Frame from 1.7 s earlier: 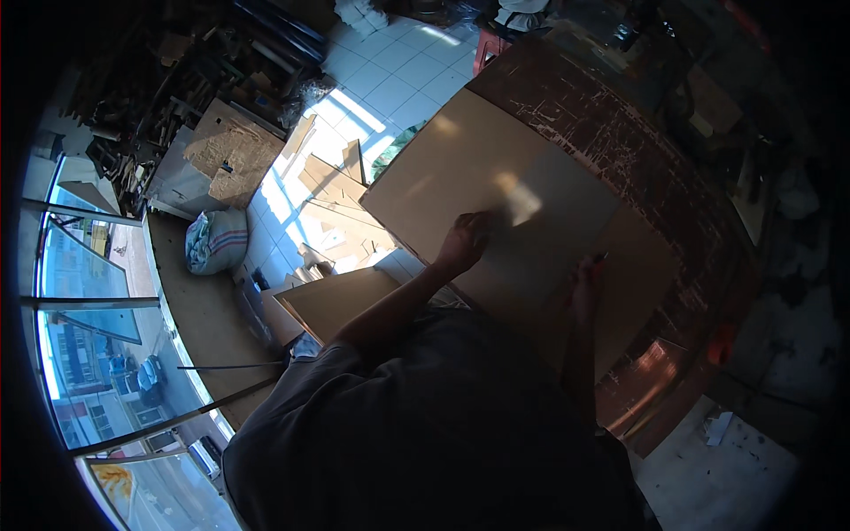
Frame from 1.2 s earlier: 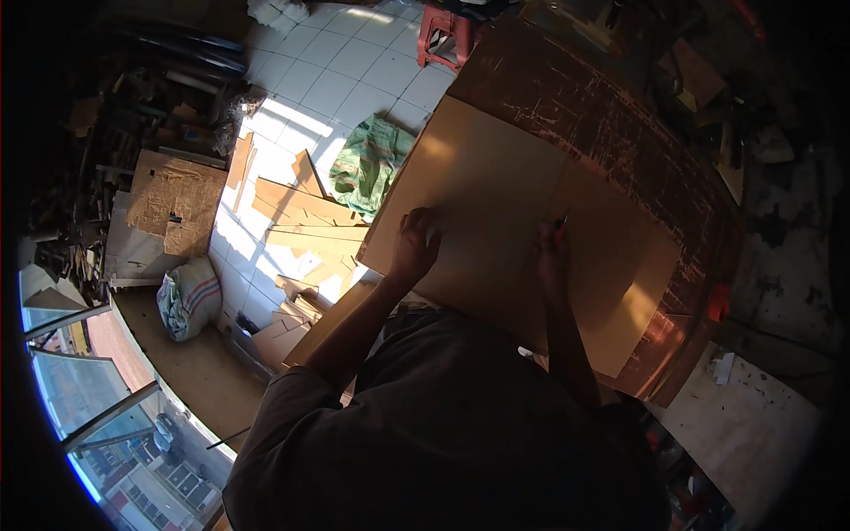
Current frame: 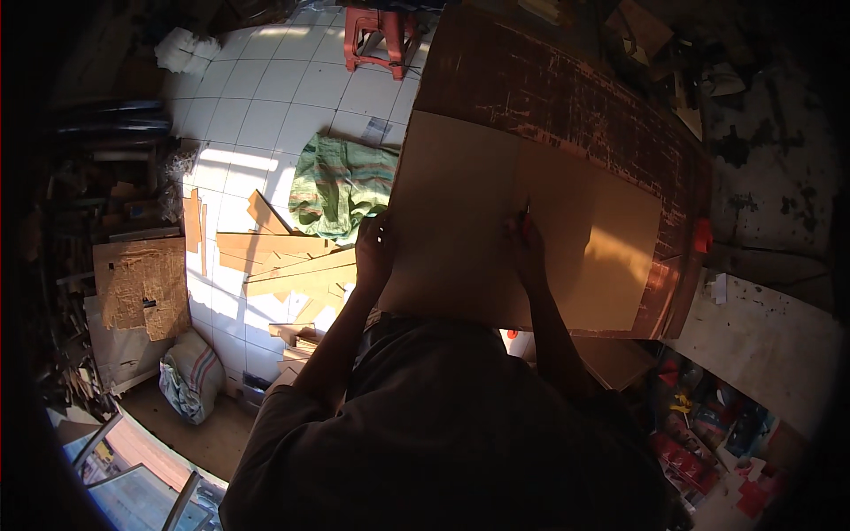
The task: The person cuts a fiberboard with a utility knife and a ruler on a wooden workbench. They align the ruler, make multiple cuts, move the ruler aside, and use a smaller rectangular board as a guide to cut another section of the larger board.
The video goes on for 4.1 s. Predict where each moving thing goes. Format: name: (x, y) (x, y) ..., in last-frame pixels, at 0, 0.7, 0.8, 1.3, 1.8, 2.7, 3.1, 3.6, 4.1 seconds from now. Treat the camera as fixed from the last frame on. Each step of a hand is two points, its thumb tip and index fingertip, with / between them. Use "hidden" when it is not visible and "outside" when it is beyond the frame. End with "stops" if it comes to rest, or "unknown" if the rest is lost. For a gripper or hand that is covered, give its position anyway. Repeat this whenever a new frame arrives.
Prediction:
red utility knife: (523, 216) (530, 140) (527, 134) (525, 134) (521, 129) (559, 147) (527, 277) (438, 299) (405, 267)
left hand: (391, 231)/(389, 213) (417, 132)/(406, 115) (422, 126)/(411, 107) (427, 124)/(416, 110) (424, 124)/(413, 108) (479, 215)/(474, 183) (477, 214)/(476, 181) (477, 211)/(474, 178) (482, 210)/(482, 179)
right hand: (515, 221)/(510, 219) (521, 146)/(528, 136) (516, 138)/(522, 127) (514, 138)/(517, 131) (510, 136)/(514, 129) (540, 144)/(541, 142) (525, 287)/(525, 280) (447, 317)/(426, 296) (432, 292)/(430, 281)

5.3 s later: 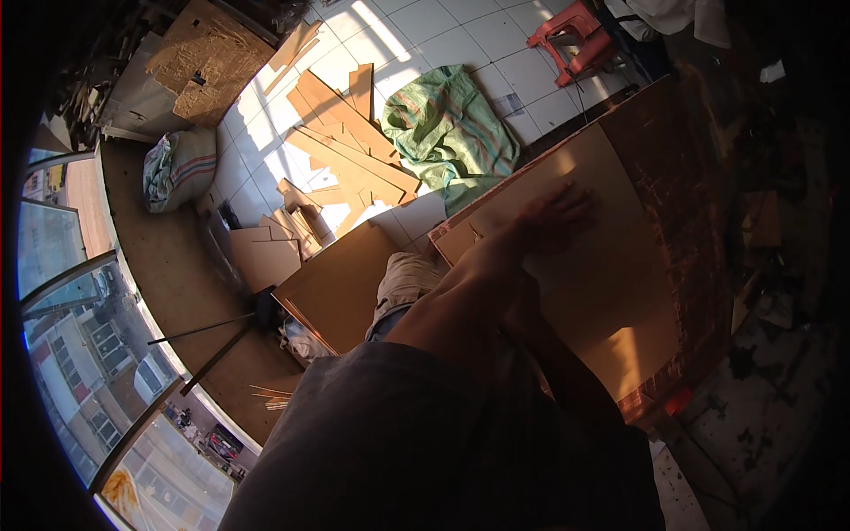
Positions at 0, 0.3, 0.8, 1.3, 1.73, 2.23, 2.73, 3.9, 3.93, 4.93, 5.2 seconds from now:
red utility knife: (477, 234) (477, 229) (479, 231) (478, 228) (479, 227) (475, 233) (478, 228) (558, 336) (569, 347) (589, 412) (619, 405)
large brown fiberboard sheet: (584, 285) (584, 285) (584, 285) (584, 285) (584, 285) (584, 285) (584, 285) (584, 285) (584, 285) (581, 289) (610, 278)
small pale rectangular board: (551, 219) (551, 219) (551, 219) (551, 219) (551, 219) (551, 219) (551, 219) (551, 219) (551, 219) (560, 201) (607, 200)
right hand: (485, 273)/(492, 256) (483, 263)/(488, 245) (482, 269)/(487, 248) (484, 269)/(486, 252) (482, 273)/(488, 261) (495, 275)/(499, 257) (482, 268)/(486, 245) (555, 341)/(565, 330) (565, 347)/(576, 338) (584, 410)/(582, 413) (612, 407)/(607, 406)

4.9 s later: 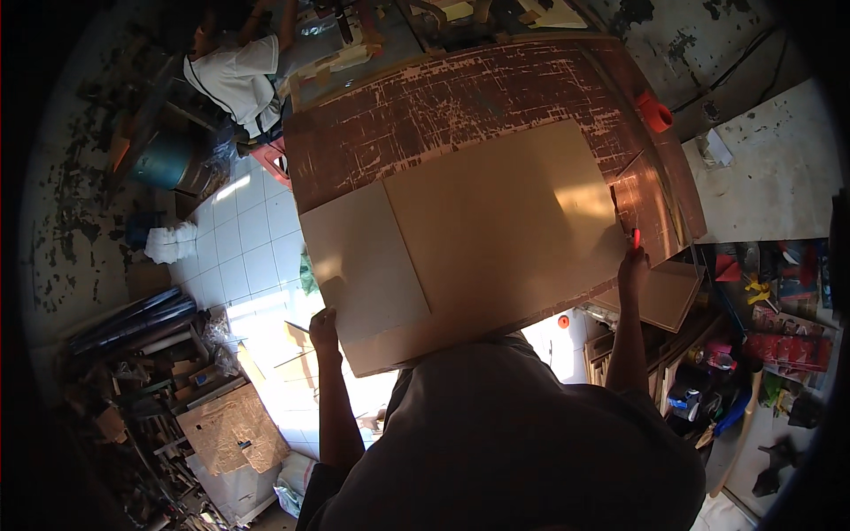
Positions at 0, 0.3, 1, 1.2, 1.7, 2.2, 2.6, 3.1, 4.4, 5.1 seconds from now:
red utility knife: (636, 239) (637, 201) (511, 208) (451, 218) (428, 222) (422, 217) (422, 215) (586, 242) (664, 202) (676, 192)
large brown fiberboard sheet: (471, 239) (462, 210) (467, 195) (467, 195) (467, 195) (467, 195) (467, 195) (467, 195) (466, 185) (464, 205)
small pale rectangular board: (365, 260) (358, 224) (367, 209) (364, 210) (370, 217) (359, 224) (358, 193) stops
left hand: (334, 310)/(334, 309) (326, 269)/(329, 271) (351, 263)/(332, 260) (362, 270)/(342, 265) (414, 294)/(390, 273) (413, 289)/(386, 273) (414, 276)/(390, 255) (403, 241)/(384, 223) (455, 277)/(457, 273) (455, 280)/(452, 280)
right hand: (631, 246)/(635, 248) (635, 213)/(635, 217) (504, 217)/(497, 221) (442, 231)/(438, 234) (420, 233)/(423, 244) (414, 227)/(417, 233) (420, 221)/(419, 221) (575, 249)/(573, 248) (661, 215)/(672, 205) (665, 212)/(676, 199)

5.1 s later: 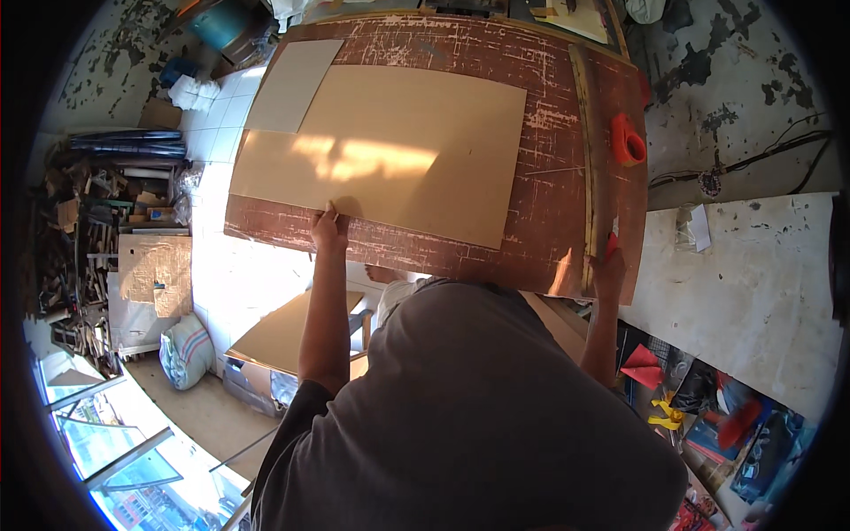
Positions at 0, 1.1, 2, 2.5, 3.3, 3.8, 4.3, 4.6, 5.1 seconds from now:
red utility knife: (612, 243) (556, 221) (511, 233) (515, 234) (516, 235) (517, 236) (515, 245) (508, 264) (510, 266)
large brown fiberboard sheet: (379, 149) (378, 181) (385, 174) stops
long wide ruler: (595, 166) (429, 151) (387, 227) stops
left hand: (330, 203)/(328, 202) (328, 229)/(330, 237) (379, 217)/(335, 209) (378, 221)/(335, 211) unknown
right hand: (588, 257)/(609, 252) (539, 232)/(552, 222) (502, 244)/(515, 236) (503, 246)/(515, 235) (502, 248)/(518, 236) (503, 249)/(518, 237) (506, 250)/(516, 237) (508, 268)/(515, 258) (507, 269)/(515, 258)

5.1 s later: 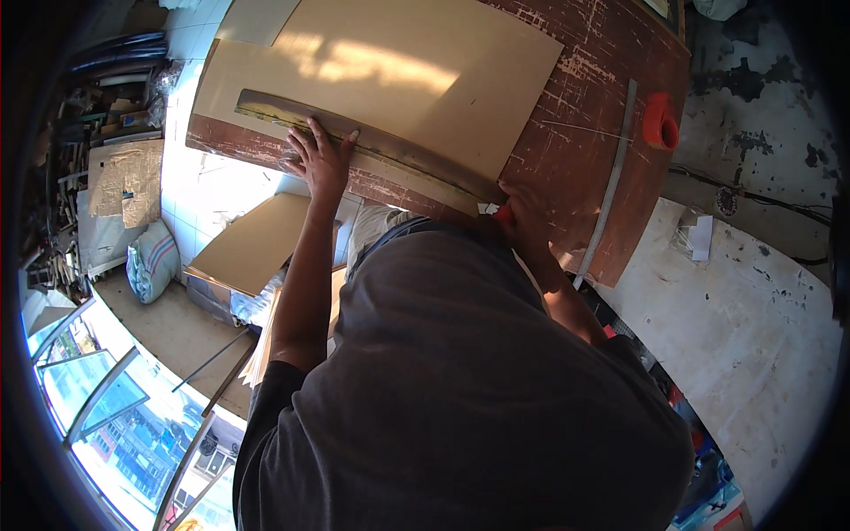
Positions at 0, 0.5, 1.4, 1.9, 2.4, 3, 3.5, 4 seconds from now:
red utility knife: (501, 212) (506, 212) (511, 211) (503, 213) (521, 169) (362, 104) (359, 111) (374, 123)
right hand: (496, 215)/(509, 205) (499, 211)/(512, 201) (497, 213)/(516, 204) (505, 213)/(511, 206) (505, 175)/(508, 169) (359, 116)/(375, 106) (352, 119)/(374, 113) (371, 130)/(389, 120)

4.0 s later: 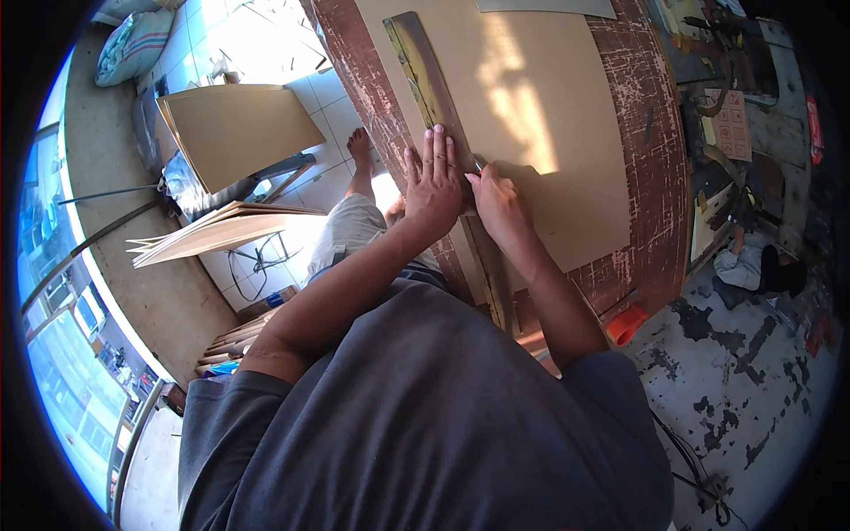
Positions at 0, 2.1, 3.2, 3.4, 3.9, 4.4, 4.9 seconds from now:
red utility knife: (478, 169) (483, 160) (482, 138) (476, 139) (488, 191) (519, 315) (492, 147)
right hand: (472, 174)/(489, 179) (485, 167)/(493, 168) (483, 150)/(494, 150) (474, 148)/(485, 149) (489, 201)/(498, 202) (521, 323)/(527, 317) (490, 159)/(501, 161)

